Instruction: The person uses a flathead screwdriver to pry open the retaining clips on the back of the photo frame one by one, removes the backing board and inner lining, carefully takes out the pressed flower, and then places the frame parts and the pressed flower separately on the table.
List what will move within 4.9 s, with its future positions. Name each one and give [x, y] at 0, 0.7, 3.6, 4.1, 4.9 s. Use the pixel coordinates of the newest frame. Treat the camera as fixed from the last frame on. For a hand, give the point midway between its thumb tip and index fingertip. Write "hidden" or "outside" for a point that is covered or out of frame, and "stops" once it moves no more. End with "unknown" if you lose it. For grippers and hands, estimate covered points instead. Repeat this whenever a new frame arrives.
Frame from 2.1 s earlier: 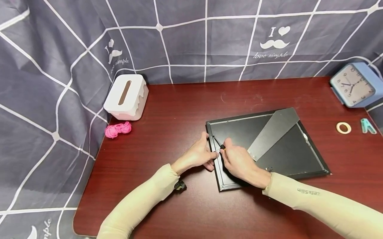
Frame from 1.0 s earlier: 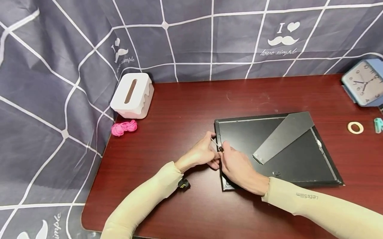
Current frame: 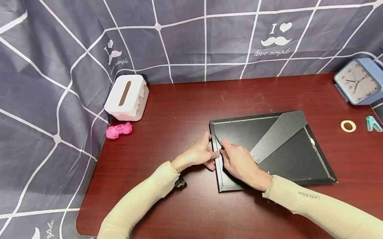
black photo frame with white mat: [269, 150] [272, 150] [230, 148] [228, 142] [227, 141]
black backing board with stand: [270, 149] [270, 149] [230, 147] [228, 142] [227, 140]
yellow-handled flathead screwdriver: [223, 148] [255, 157] hidden [381, 178] [381, 178]
left hand: [219, 147] [224, 123] [194, 163] stops
right hand: [226, 151] [248, 156] [342, 158] [282, 154] [238, 147]

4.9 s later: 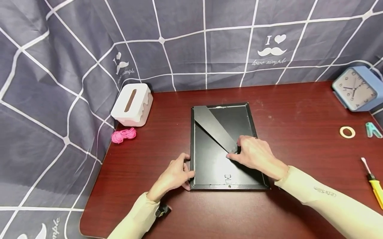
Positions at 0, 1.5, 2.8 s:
right hand: [237, 152] [262, 163] [266, 176]

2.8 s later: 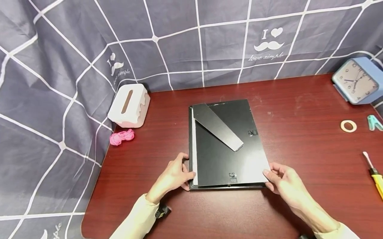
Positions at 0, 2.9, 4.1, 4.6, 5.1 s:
black backing board with stand: [229, 141] hidden [300, 112] stops

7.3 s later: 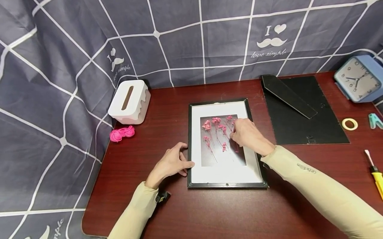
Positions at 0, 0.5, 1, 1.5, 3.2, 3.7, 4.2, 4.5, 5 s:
large branched pink pressed flower: [231, 131] [232, 130] [234, 129] [241, 131] hidden hidden [344, 167] stops
right hand: [237, 137] [239, 137] [242, 135] [247, 137] unknown

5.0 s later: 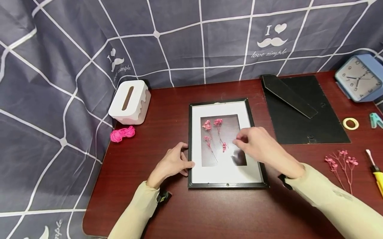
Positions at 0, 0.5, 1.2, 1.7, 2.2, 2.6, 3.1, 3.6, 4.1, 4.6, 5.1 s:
small pink pressed flower sprig: [219, 129] [219, 129] [216, 126] [222, 124] [243, 130] [263, 137] [299, 153] [308, 155] [317, 157] stops
right hand: [238, 143] [225, 141] [224, 139] [228, 138] [250, 146] [267, 155] [303, 169] unknown

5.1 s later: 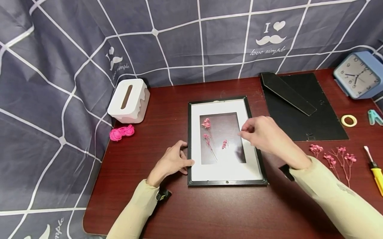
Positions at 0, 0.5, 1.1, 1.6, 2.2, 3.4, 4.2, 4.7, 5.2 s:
small pale pink pressed flower sprig: [208, 127] [208, 127] [207, 127] [207, 125] [228, 121] [303, 153] stops
right hand: [243, 135] [219, 139] [218, 139] [219, 137] [238, 137] [307, 171] [308, 169] [286, 158] [237, 151]

